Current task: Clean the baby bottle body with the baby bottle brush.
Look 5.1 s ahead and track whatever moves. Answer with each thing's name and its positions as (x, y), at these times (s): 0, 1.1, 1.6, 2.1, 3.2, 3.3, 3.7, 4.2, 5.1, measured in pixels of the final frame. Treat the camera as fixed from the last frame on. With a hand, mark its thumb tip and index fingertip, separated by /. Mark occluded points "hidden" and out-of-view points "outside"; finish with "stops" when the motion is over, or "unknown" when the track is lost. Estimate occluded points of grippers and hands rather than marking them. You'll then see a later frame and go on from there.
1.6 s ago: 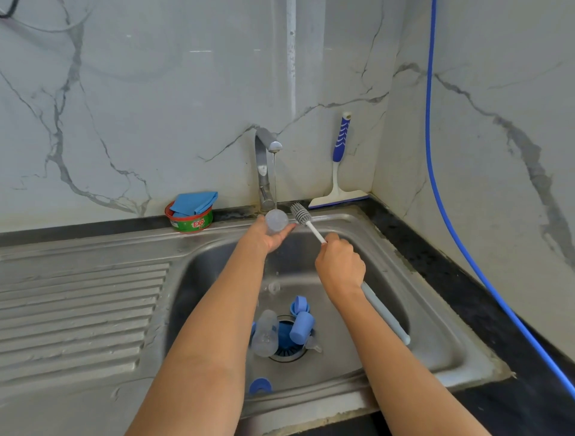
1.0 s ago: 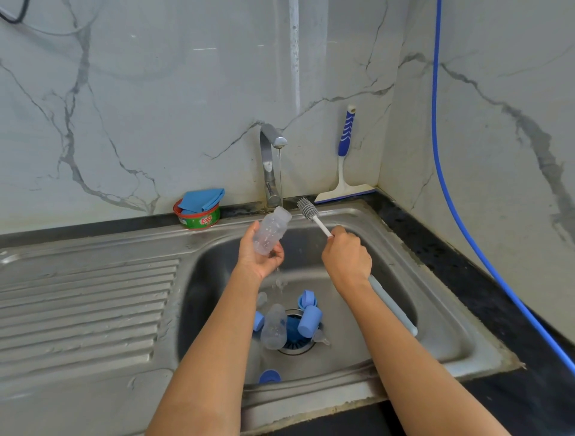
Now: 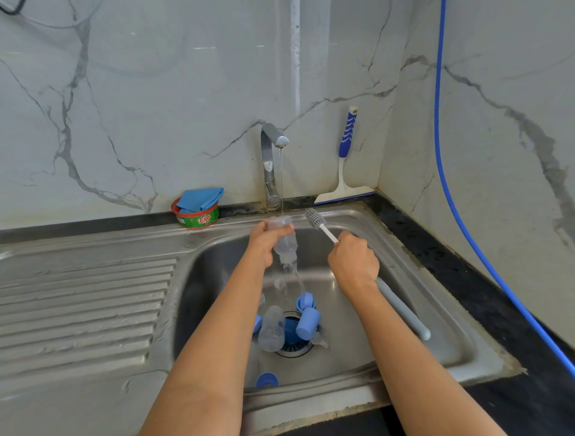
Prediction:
clear baby bottle body: (285, 241) (276, 235) (262, 255) (264, 254) (273, 246) (274, 248) (270, 247) (271, 243) (262, 242)
grey and white bottle brush: (336, 241) (313, 244) (300, 257) (303, 259) (312, 245) (312, 245) (315, 250) (308, 253) (301, 254)
left hand: (293, 226)/(281, 222) (261, 220)/(280, 237) (258, 240)/(262, 252) (248, 246)/(269, 253) (263, 238)/(270, 247) (265, 237)/(274, 246) (283, 239)/(266, 234) (287, 255)/(266, 235) (278, 252)/(260, 233)
right hand: (342, 246)/(344, 242) (317, 244)/(313, 245) (305, 257)/(294, 259) (307, 260)/(297, 263) (317, 247)/(308, 253) (316, 246)/(309, 256) (318, 251)/(307, 251) (310, 253)/(299, 250) (304, 254)/(294, 254)

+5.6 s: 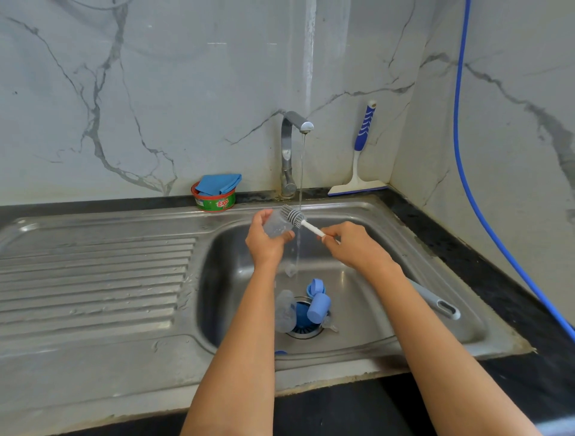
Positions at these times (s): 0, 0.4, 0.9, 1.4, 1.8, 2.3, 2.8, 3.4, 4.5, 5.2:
clear baby bottle body: (277, 223) (282, 224) (272, 223) (277, 224) (278, 227) (282, 228) (269, 224) (274, 223) (273, 228) (258, 220)
left hand: (294, 232)/(276, 214) (281, 214)/(271, 215) (265, 215)/(269, 222) (275, 210)/(277, 220) (274, 207)/(285, 214) (270, 212)/(285, 221) (257, 215)/(270, 225) (263, 206)/(274, 217) (257, 216)/(279, 224) (269, 211)/(251, 215)
right hand: (326, 236)/(316, 233) (322, 233)/(314, 233) (330, 238)/(320, 238) (320, 235)/(312, 234) (322, 234)/(314, 234) (323, 234)/(313, 236) (319, 233)/(310, 239) (319, 232)/(311, 237) (320, 238)/(312, 244) (317, 241)/(311, 251)

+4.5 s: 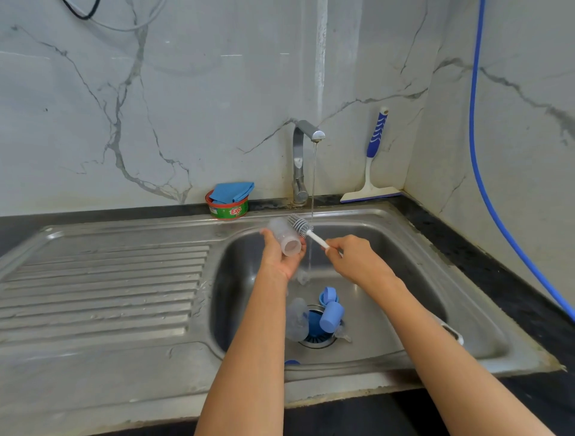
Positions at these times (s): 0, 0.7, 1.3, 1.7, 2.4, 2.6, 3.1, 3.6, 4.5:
clear baby bottle body: (285, 236) (270, 228) (280, 222) (264, 233) (267, 229) (265, 231) (275, 223) (287, 221) (297, 215)
grey and white bottle brush: (328, 247) (325, 249) (330, 244) (319, 252) (321, 250) (322, 254) (330, 245) (334, 244) (354, 245)
left hand: (269, 224)/(291, 232) (281, 219)/(263, 223) (287, 216)/(274, 211) (273, 222)/(264, 229) (276, 223)/(269, 226) (281, 221)/(259, 231) (291, 224)/(276, 217) (297, 219)/(289, 215) (299, 202)/(294, 217)
right hand: (331, 246)/(324, 253) (329, 250)/(323, 259) (332, 246)/(326, 255) (324, 252)/(319, 261) (325, 252)/(319, 258) (326, 257)/(320, 263) (333, 246)/(326, 253) (338, 245)/(334, 254) (360, 248)/(357, 252)

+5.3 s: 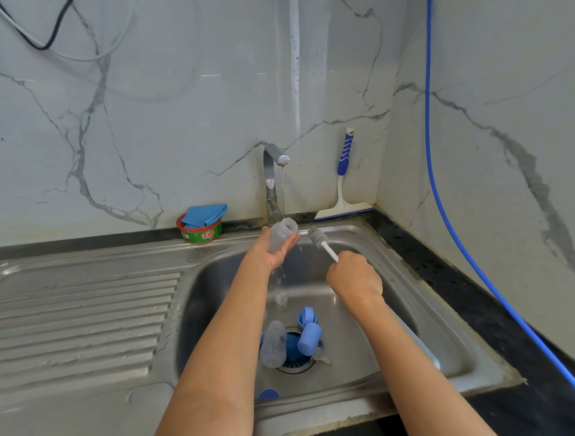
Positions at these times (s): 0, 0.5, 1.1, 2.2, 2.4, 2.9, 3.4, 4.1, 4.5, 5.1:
clear baby bottle body: (281, 234) (276, 238) (267, 239) (256, 269) (256, 274) (257, 265) (263, 258) (266, 265) (260, 269) (264, 260)
grey and white bottle brush: (338, 260) (332, 253) (314, 262) (285, 293) (284, 299) (283, 291) (290, 285) (292, 290) (285, 295) (285, 285)
left hand: (273, 222)/(281, 240) (265, 228)/(274, 248) (265, 221)/(258, 238) (258, 247)/(259, 272) (254, 251)/(258, 268) (262, 251)/(263, 265) (261, 253)/(258, 256) (268, 257)/(266, 266) (270, 249)/(270, 264) (275, 243)/(282, 252)
right hand: (343, 265)/(342, 263) (340, 256)/(336, 246) (323, 259)/(320, 258) (290, 293)/(286, 303) (288, 309)/(282, 316) (289, 297)/(283, 306) (295, 288)/(296, 300) (299, 297)/(298, 306) (292, 309)/(290, 316) (285, 298)/(287, 302)

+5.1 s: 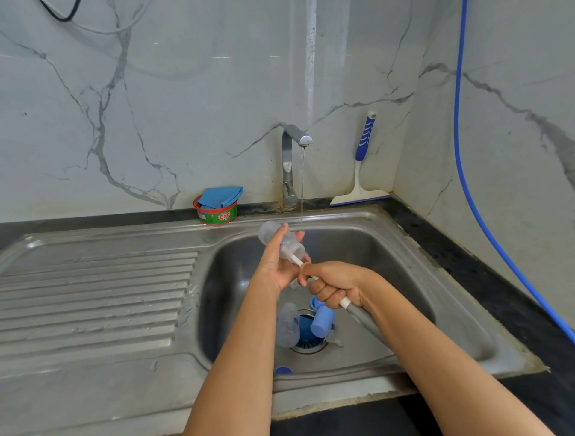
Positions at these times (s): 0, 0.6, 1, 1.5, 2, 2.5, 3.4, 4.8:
clear baby bottle body: (282, 242) (284, 243) (289, 240) (282, 240) (288, 247) (294, 244) (288, 245) (260, 239)
grey and white bottle brush: (304, 266) (303, 267) (316, 263) (302, 263) (311, 260) (316, 264) (312, 263) (300, 268)
left hand: (294, 225)/(299, 235) (298, 228)/(300, 240) (284, 229)/(293, 237) (295, 225)/(300, 234) (291, 229)/(291, 244) (304, 231)/(299, 244) (297, 232)/(294, 245) (259, 223)/(268, 235)
right hand: (304, 279)/(306, 283) (306, 276)/(307, 286) (320, 267)/(320, 278) (306, 276)/(308, 283) (321, 263)/(318, 270) (324, 271)/(321, 277) (320, 272)/(317, 281) (301, 271)/(318, 280)

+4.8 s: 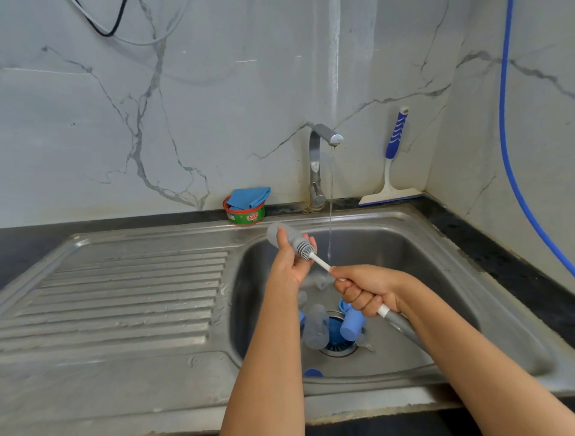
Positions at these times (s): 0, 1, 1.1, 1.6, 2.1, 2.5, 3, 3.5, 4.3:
clear baby bottle body: (288, 240) (295, 244) (295, 242) (300, 228) (300, 232) (281, 237) (292, 241) (325, 233) (320, 234)
grey and white bottle brush: (331, 270) (341, 277) (341, 273) (340, 265) (342, 265) (337, 268) (373, 265) (383, 264) (380, 268)
left hand: (288, 223)/(296, 236) (320, 243)/(310, 248) (316, 237)/(311, 244) (314, 231)/(313, 237) (307, 230)/(306, 234) (304, 230)/(280, 244) (317, 252)/(286, 247) (324, 215)/(328, 241) (328, 214)/(320, 231)
right hand: (332, 273)/(351, 282) (343, 280)/(355, 294) (342, 276)/(351, 289) (338, 269)/(358, 280) (340, 270)/(359, 280) (338, 269)/(349, 286) (379, 268)/(381, 277) (385, 264)/(388, 270) (385, 273)/(385, 278)

